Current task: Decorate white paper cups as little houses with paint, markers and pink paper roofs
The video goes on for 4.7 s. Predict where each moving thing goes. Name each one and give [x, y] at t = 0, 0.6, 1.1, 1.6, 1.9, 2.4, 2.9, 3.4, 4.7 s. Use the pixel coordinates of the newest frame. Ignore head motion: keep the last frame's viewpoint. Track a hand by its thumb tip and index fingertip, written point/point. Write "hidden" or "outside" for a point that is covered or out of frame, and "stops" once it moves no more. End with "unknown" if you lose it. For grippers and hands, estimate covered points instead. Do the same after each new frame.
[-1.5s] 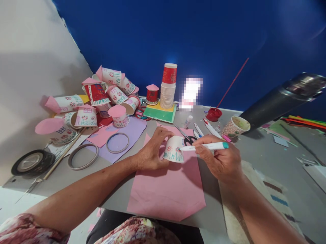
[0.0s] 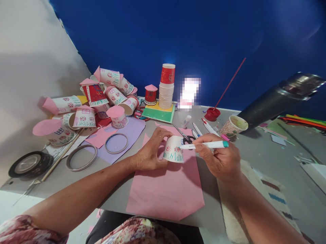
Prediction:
white marker with teal end: [204, 145] [206, 146] [201, 148] [204, 147] [205, 146] [208, 146] [202, 148] [207, 145] [198, 151]
left hand: [169, 159]/[176, 139] [170, 161]/[176, 140] [166, 161]/[177, 140] [170, 162]/[177, 141] [171, 162]/[177, 140] [169, 159]/[177, 138] [169, 159]/[177, 139] [173, 161]/[177, 138] [178, 169]/[178, 141]
right hand: [197, 142]/[193, 147] [197, 142]/[193, 146] [192, 146]/[190, 149] [195, 143]/[192, 147] [196, 143]/[194, 147] [198, 142]/[195, 148] [195, 145]/[192, 150] [199, 143]/[196, 146] [189, 149]/[186, 152]

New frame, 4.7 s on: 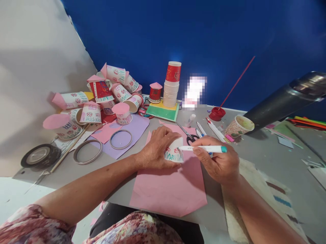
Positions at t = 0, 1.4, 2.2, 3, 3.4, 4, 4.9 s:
white marker with teal end: [203, 148] [201, 151] [203, 149] [203, 149] [205, 148] [210, 147] [205, 149]

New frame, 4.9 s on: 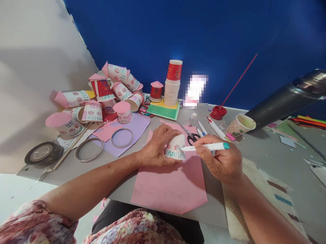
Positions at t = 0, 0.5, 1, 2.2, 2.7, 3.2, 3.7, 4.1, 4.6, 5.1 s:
white paper cup with drawn flowers and grass: [175, 148] [176, 145] [183, 139] [178, 141] [178, 142] [177, 144] [176, 144] [177, 143] stops
white marker with teal end: [205, 147] [197, 135] [203, 132] [210, 142] [208, 142] [206, 143] [204, 146] [206, 144] [211, 143] [209, 142]
left hand: [182, 163]/[182, 136] [184, 166]/[181, 128] [181, 157]/[182, 126] [174, 151]/[181, 130] [176, 153]/[182, 131] [180, 158]/[183, 134] [178, 158]/[182, 135] [177, 155]/[181, 133] stops
right hand: [198, 144]/[195, 149] [182, 155]/[186, 131] [190, 151]/[192, 127] [201, 139]/[196, 141] [199, 140]/[195, 142] [196, 141]/[193, 144] [194, 144]/[192, 148] [199, 141]/[196, 145] stops

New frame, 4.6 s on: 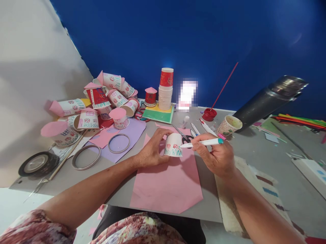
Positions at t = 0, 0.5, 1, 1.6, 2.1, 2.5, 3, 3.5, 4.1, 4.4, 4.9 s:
white marker with teal end: [201, 144] [200, 143] [198, 145] [199, 144] [199, 144] [204, 142] [204, 142] [200, 143] [198, 136] [190, 138] [205, 135]
left hand: [172, 156]/[175, 135] [173, 156]/[176, 136] [176, 160]/[177, 137] [176, 159]/[177, 137] [176, 159]/[177, 137] [171, 156]/[176, 135] [171, 156]/[176, 135] [171, 155]/[176, 135] [178, 159]/[176, 130] [179, 164]/[177, 129] [170, 151]/[173, 129]
right hand: [193, 141]/[191, 145] [193, 141]/[191, 145] [190, 143]/[188, 147] [192, 142]/[190, 146] [192, 142]/[190, 145] [194, 140]/[192, 145] [195, 140]/[192, 144] [194, 142]/[192, 146] [184, 148]/[185, 133] [179, 157]/[180, 134] [194, 140]/[194, 128]

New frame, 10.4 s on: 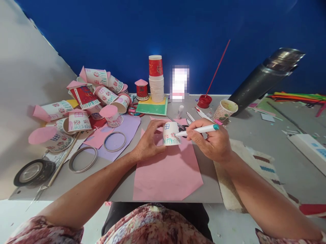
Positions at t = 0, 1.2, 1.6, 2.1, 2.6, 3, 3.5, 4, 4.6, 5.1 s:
white marker with teal end: [197, 131] [197, 131] [197, 131] [197, 131] [200, 129] [194, 136] [194, 134] [192, 135] [189, 137] [188, 139]
left hand: [167, 145]/[169, 124] [168, 145]/[169, 124] [168, 145]/[169, 124] [166, 145]/[170, 123] [170, 146]/[169, 122] [172, 149]/[169, 126] stops
right hand: [187, 130]/[187, 135] [189, 129]/[188, 134] [188, 129]/[188, 134] [190, 129]/[189, 135] [191, 128]/[189, 132] [184, 135]/[183, 138] [184, 134]/[183, 138] [182, 135]/[181, 138] [180, 138]/[180, 140] [179, 139]/[179, 142]

